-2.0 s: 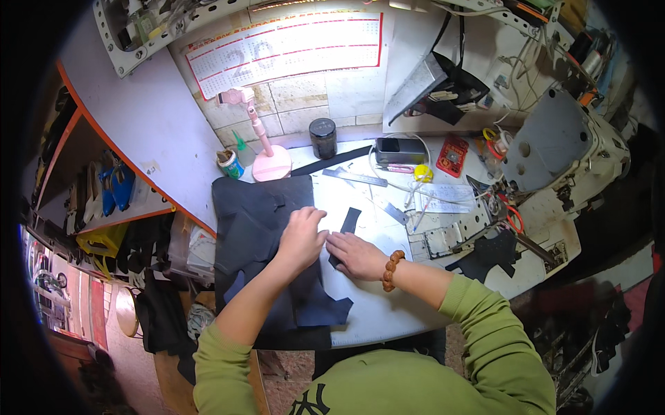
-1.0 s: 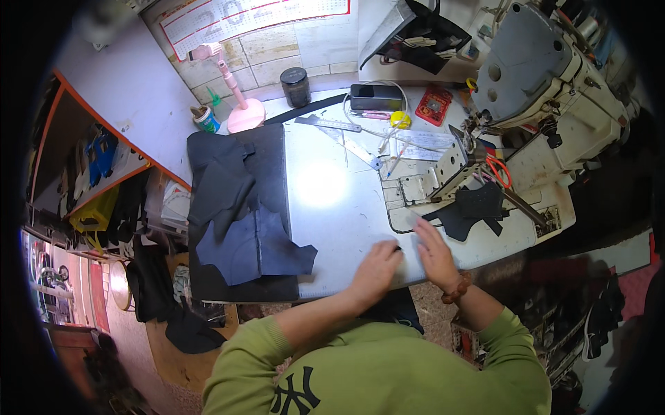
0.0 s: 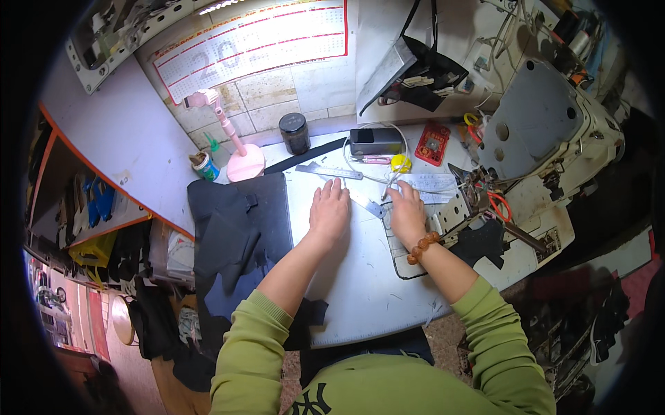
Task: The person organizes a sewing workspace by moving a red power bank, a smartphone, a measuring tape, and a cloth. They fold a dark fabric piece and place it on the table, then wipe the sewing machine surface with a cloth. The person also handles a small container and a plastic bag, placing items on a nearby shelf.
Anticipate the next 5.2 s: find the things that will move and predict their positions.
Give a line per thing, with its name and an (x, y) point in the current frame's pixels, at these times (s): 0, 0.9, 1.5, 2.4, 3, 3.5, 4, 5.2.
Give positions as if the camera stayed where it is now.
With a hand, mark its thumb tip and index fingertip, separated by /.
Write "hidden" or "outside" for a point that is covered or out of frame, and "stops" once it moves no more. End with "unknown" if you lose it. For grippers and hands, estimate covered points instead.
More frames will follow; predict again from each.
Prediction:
long black strip: (306, 157) (306, 157) (306, 157) (306, 157) (306, 157) (306, 157) (306, 157) (369, 232)
steel rulers: (330, 172) (351, 210) (359, 217) (314, 198) (316, 216) (323, 217) (330, 223) (289, 211)
thin pen: (389, 188) (389, 188) hidden hidden (391, 202) (428, 97) hidden hidden
left hand: (342, 207)/(343, 188) (340, 219)/(338, 207) (332, 229)/(333, 221) (328, 208)/(327, 214) (326, 225)/(329, 223) (330, 230)/(335, 233) (333, 233)/(337, 235) (313, 227)/(321, 223)
right hand: (396, 208)/(389, 192) (366, 210)/(364, 204) (387, 224)/(386, 219) (403, 205)/(407, 202) (381, 205)/(382, 208) (430, 86)/(424, 90) (432, 58)/(437, 65) (340, 238)/(338, 232)

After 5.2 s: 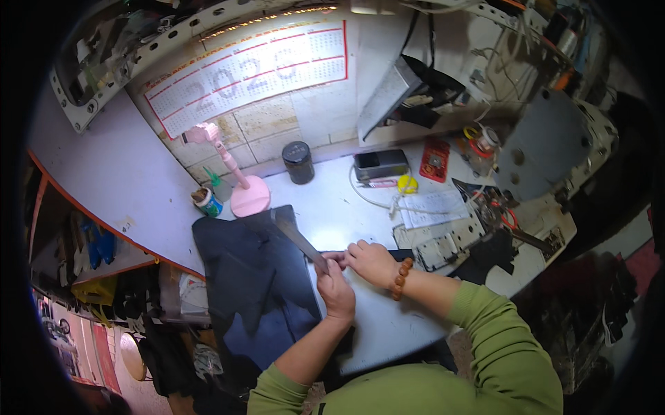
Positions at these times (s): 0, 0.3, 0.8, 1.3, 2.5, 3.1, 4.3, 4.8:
long black strip: (382, 255) (410, 312) (406, 265) (467, 281) (491, 255) (490, 252) (513, 222) (513, 222)
steel rulers: (306, 247) (291, 237) (335, 254) (354, 265) (398, 272) (475, 263) hidden hidden
black cut fabric piece: (490, 254) (490, 254) (490, 254) (490, 254) (516, 216) stops
left hand: (330, 259)/(337, 254) (320, 259)/(332, 255) (354, 280)/(364, 277) (368, 293)/(379, 290) (406, 300)/(403, 301) (474, 286)/(474, 286) (406, 236)/(409, 230) (409, 237)/(412, 233)
right hand: (354, 265)/(352, 259) (416, 317)/(410, 311) (419, 272)/(417, 265) (483, 288)/(482, 283) (519, 222)/(519, 201) (494, 271)/(497, 265) (482, 265)/(490, 246) (459, 298)/(463, 281)

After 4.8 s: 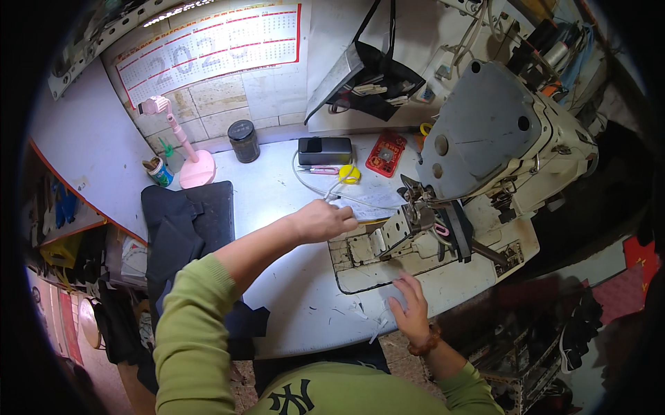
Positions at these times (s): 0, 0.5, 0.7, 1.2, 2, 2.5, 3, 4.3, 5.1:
white paper receipt pad: (368, 206) (325, 279) (304, 278) (214, 251) (407, 307) hidden hidden hidden hidden
light blue cloth: hidden hidden hidden hidden hidden hidden hidden (154, 330) (110, 323)
left hand: (340, 228)/(344, 225) (289, 324)/(291, 313) (267, 290)/(265, 274) (202, 274)/(197, 261) (377, 347)/(384, 311) (302, 328)/(298, 307) (305, 324)/(301, 300) (151, 326)/(156, 330) (136, 371)/(147, 336)
right hand: (389, 300)/(394, 283) (326, 287)/(318, 279) (303, 282)/(294, 278) (297, 259)/(309, 225) (408, 323)/(417, 305) (490, 173)/(497, 157) (474, 220)/(480, 210) (440, 286)/(438, 275) (317, 268)/(293, 236)

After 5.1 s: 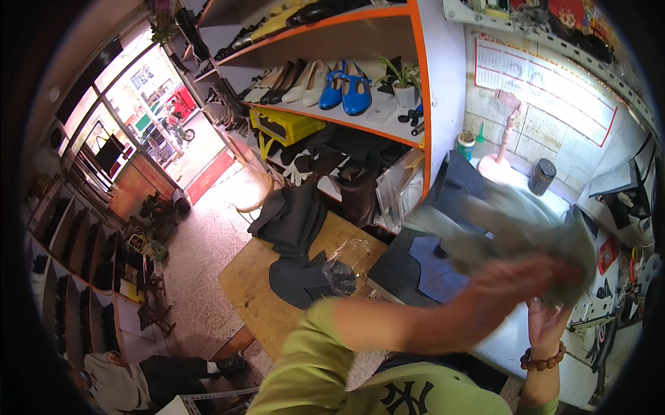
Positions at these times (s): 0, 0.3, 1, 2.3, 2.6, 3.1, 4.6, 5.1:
light blue cloth: (514, 233) (558, 337) (575, 253) (517, 198) (519, 196) (515, 204) (520, 208) (521, 214)
pink phone stand: (496, 168) (496, 168) (496, 168) (492, 170) (492, 168) (506, 144) (506, 149) (503, 158)
left hand: (535, 283)/(566, 264) (543, 372)/(562, 349) (488, 298)/(502, 279) (499, 129)/(498, 132) (493, 118)/(493, 122) (504, 92)/(504, 96) (508, 101)/(505, 103) (508, 115)/(503, 115)
right hand: (572, 299)/(560, 270) (572, 346)/(564, 333) (577, 251)/(582, 234) (510, 182)/(511, 178) (515, 183)/(517, 180) (490, 187)/(488, 183) (491, 194)/(483, 183) (490, 204)/(491, 194)

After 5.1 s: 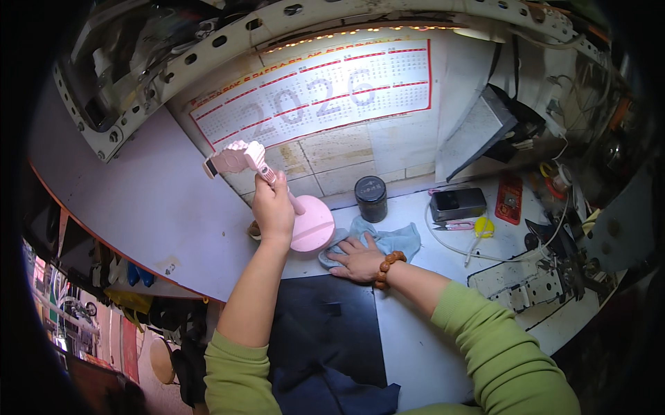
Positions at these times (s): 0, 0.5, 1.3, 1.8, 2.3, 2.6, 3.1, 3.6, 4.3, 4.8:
light blue cloth: (378, 244) (429, 260) (440, 350) (566, 343) (497, 296) (491, 312) (478, 328) stops
black power bank: (458, 204) (458, 204) (458, 204) (458, 204) (458, 204) (458, 204) (460, 203) (424, 258) (444, 289) (441, 297)
white charging cable: (444, 245) (444, 245) (444, 245) (444, 245) (444, 245) (444, 245) (444, 245) (436, 238) (405, 239) (383, 238)
left hand: (279, 173)/(276, 175) (288, 193)/(280, 193) outside outside outside/(380, 413) (440, 277)/(441, 240) (453, 219)/(448, 191) (413, 276)/(406, 246) (426, 300)/(423, 265) (417, 269)/(421, 259)
right hand: (332, 272)/(330, 254) (408, 273)/(402, 256) (422, 377)/(408, 368) (555, 360)/(551, 351) (464, 300)/(469, 282) (447, 331)/(452, 308) (454, 338)/(459, 326) (464, 257)/(475, 246) (450, 245)/(449, 235) (447, 274)/(449, 262)

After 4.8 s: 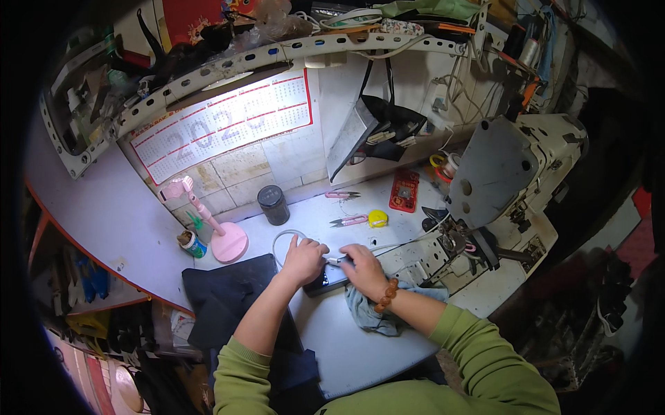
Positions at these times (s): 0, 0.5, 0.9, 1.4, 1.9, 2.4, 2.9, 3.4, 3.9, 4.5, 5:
yellow tape measure: (377, 218) (374, 217) (346, 232) (336, 237) (325, 236) (315, 235) (326, 224) (298, 264) (299, 268) (297, 274) (296, 280)
pink thread snips: (350, 221) (350, 221) (350, 221) (350, 221) (350, 221) (350, 221) (350, 221) (350, 221) (346, 209) (342, 198) (282, 229)
pink thread snips: (342, 195) (342, 195) (342, 195) (342, 195) (342, 195) (342, 195) (342, 195) (342, 195) (342, 195) (343, 194) (280, 223)
left hand: (322, 261)/(324, 252) (349, 259)/(349, 254) (347, 256)/(336, 243) (333, 250)/(320, 238) (323, 240)/(313, 228) (309, 238)/(303, 232) (311, 266)/(313, 259) (297, 245)/(293, 240) (295, 253)/(297, 249) (302, 272)/(304, 264) (286, 237)/(285, 230)
right hand: (346, 261)/(346, 250) (373, 225)/(377, 212) (369, 223)/(375, 212) (335, 240)/(339, 223) (324, 234)/(324, 226) (315, 234)/(315, 223) (332, 223)/(330, 213) (306, 235)/(300, 230) (345, 204)/(342, 202) (352, 197)/(350, 192) (284, 227)/(288, 233)

